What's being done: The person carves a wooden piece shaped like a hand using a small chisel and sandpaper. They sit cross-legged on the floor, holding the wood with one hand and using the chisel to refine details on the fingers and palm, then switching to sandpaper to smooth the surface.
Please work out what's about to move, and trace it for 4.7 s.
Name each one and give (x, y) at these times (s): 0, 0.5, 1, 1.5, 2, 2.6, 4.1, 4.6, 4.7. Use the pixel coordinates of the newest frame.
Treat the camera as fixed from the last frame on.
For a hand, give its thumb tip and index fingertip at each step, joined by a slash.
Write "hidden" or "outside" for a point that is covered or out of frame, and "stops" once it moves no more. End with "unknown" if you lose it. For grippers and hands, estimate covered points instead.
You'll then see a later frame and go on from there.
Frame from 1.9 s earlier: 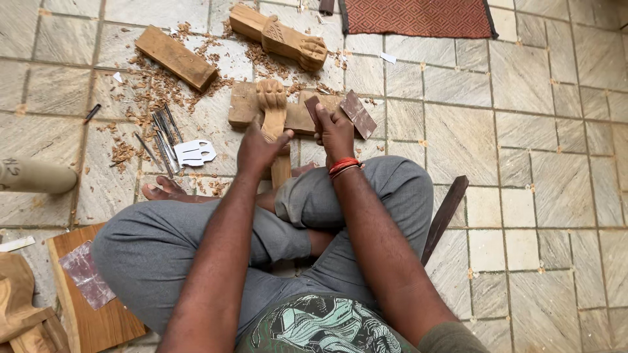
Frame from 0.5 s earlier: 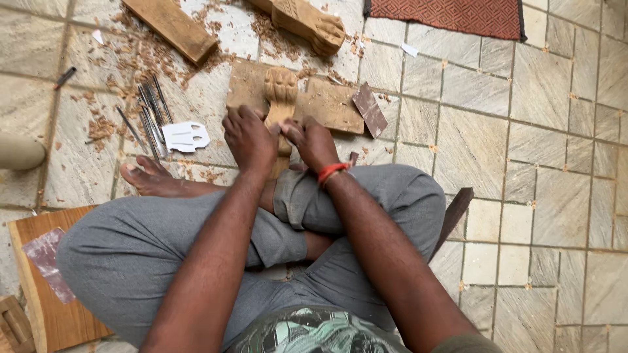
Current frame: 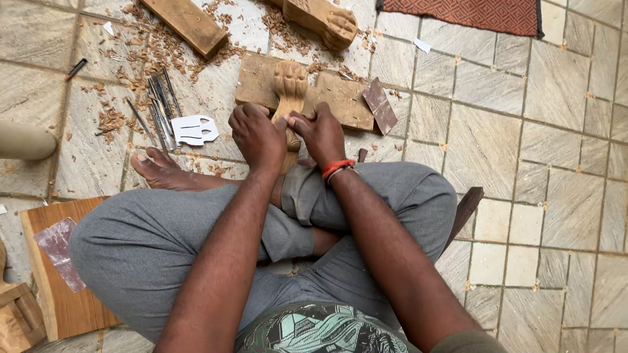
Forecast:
left hand: (286, 120)/(260, 114) (278, 120)/(256, 110) (283, 121)/(260, 110) (280, 106)/(259, 96) (283, 117)/(265, 108) (283, 112)/(260, 100) (281, 110)/(254, 102) (276, 131)/(283, 120) (280, 141)/(287, 119)
right hand: (290, 118)/(312, 119) (286, 116)/(308, 116) (289, 115)/(310, 119) (290, 115)/(304, 121) (291, 125)/(309, 129) (292, 121)/(311, 126) (293, 103)/(313, 102) (296, 136)/(293, 129) (300, 140)/(294, 131)

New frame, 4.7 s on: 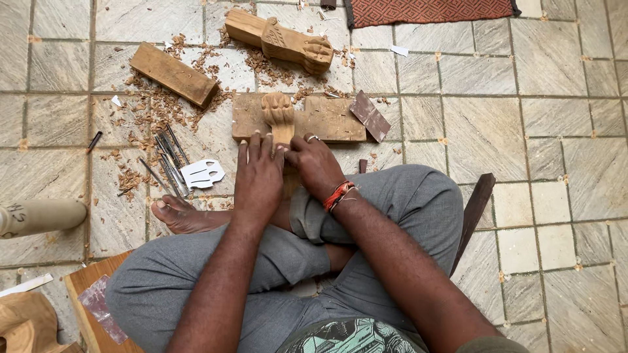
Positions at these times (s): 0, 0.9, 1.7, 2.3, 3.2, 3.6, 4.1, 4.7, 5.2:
carved wooden paw-shaped leg: (283, 135) (283, 146) (286, 154) (277, 144) (279, 138) (280, 144) (282, 139) (283, 139) (284, 135)
small folded brown sandpaper: (283, 148) (282, 120) (292, 125) (285, 149) (278, 140) (272, 124) (278, 134) (287, 135) (293, 154)
left hand: (275, 165)/(278, 143) (272, 133)/(273, 121) (279, 134)/(282, 124) (279, 154)/(274, 151) (274, 145)/(267, 143) (262, 125)/(261, 123) (267, 137)/(268, 138) (280, 137)/(280, 134) (285, 160)/(286, 156)
right hand: (293, 160)/(286, 154) (301, 134)/(288, 120) (299, 136)/(293, 129) (292, 151)/(294, 151) (285, 145)/(286, 144) (287, 134)/(276, 118) (286, 139)/(283, 135) (302, 139)/(292, 133) (301, 160)/(301, 158)

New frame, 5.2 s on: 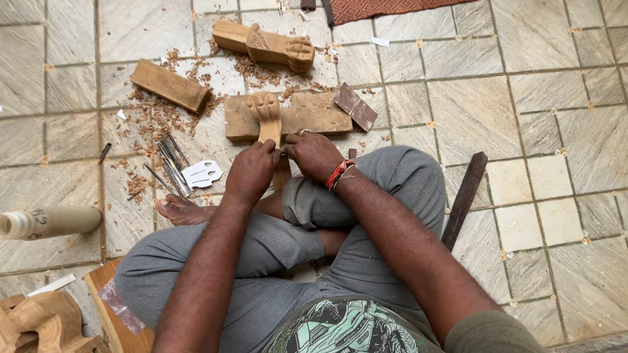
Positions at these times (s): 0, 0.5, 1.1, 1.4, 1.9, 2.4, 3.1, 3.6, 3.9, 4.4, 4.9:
carved wooden paw-shaped leg: (271, 133) (263, 141) (265, 142) (254, 117) (272, 130) (273, 141) (273, 130) (277, 137) (274, 141) (277, 149) (278, 142)
small folded brown sandpaper: (281, 151) (427, 120) hidden hidden hidden hidden hidden hidden hidden hidden hidden
curled dark brown sandpaper: (308, 4) (308, 4) (308, 4) (308, 4) (308, 4) (308, 4) (314, 21) (338, 73) (299, 133) (266, 122) (269, 131)
left hand: (273, 157)/(274, 154) (264, 158)/(241, 154) (290, 167)/(260, 157) (273, 150)/(236, 127) (281, 163)/(258, 141) (288, 168)/(251, 141) (287, 162)/(254, 128) (291, 170)/(273, 133) (291, 180)/(273, 139) (264, 129)/(266, 120) (270, 142)/(274, 139)
right hand: (288, 156)/(289, 155) (436, 118)/(433, 112) (412, 184)/(409, 177) (435, 195)/(432, 189) (440, 173)/(439, 168) (354, 63)/(360, 47) (329, 38)/(331, 22) (356, 70)/(348, 59) (310, 131)/(303, 114) (288, 128)/(283, 123) (284, 142)/(280, 142)

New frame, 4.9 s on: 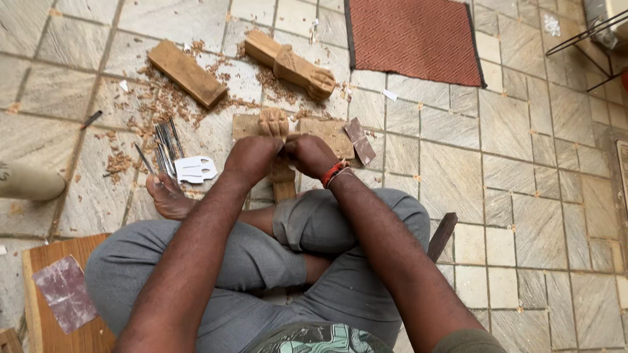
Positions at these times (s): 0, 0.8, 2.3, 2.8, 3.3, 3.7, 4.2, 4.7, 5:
curled dark brown sandpaper: (285, 145) (285, 158) (287, 146) (292, 165) (274, 144) (276, 144) (285, 152) stops
left hand: (271, 155)/(276, 152) (279, 168)/(278, 161) (268, 156)/(271, 151) (260, 169)/(251, 157) (280, 180)/(267, 167) stops
right hand: (285, 158)/(281, 157) (288, 167)/(285, 167) (287, 158)/(278, 154) (299, 151)/(300, 159) (273, 152)/(287, 143) (278, 154)/(292, 145) (289, 160)/(303, 156) stops

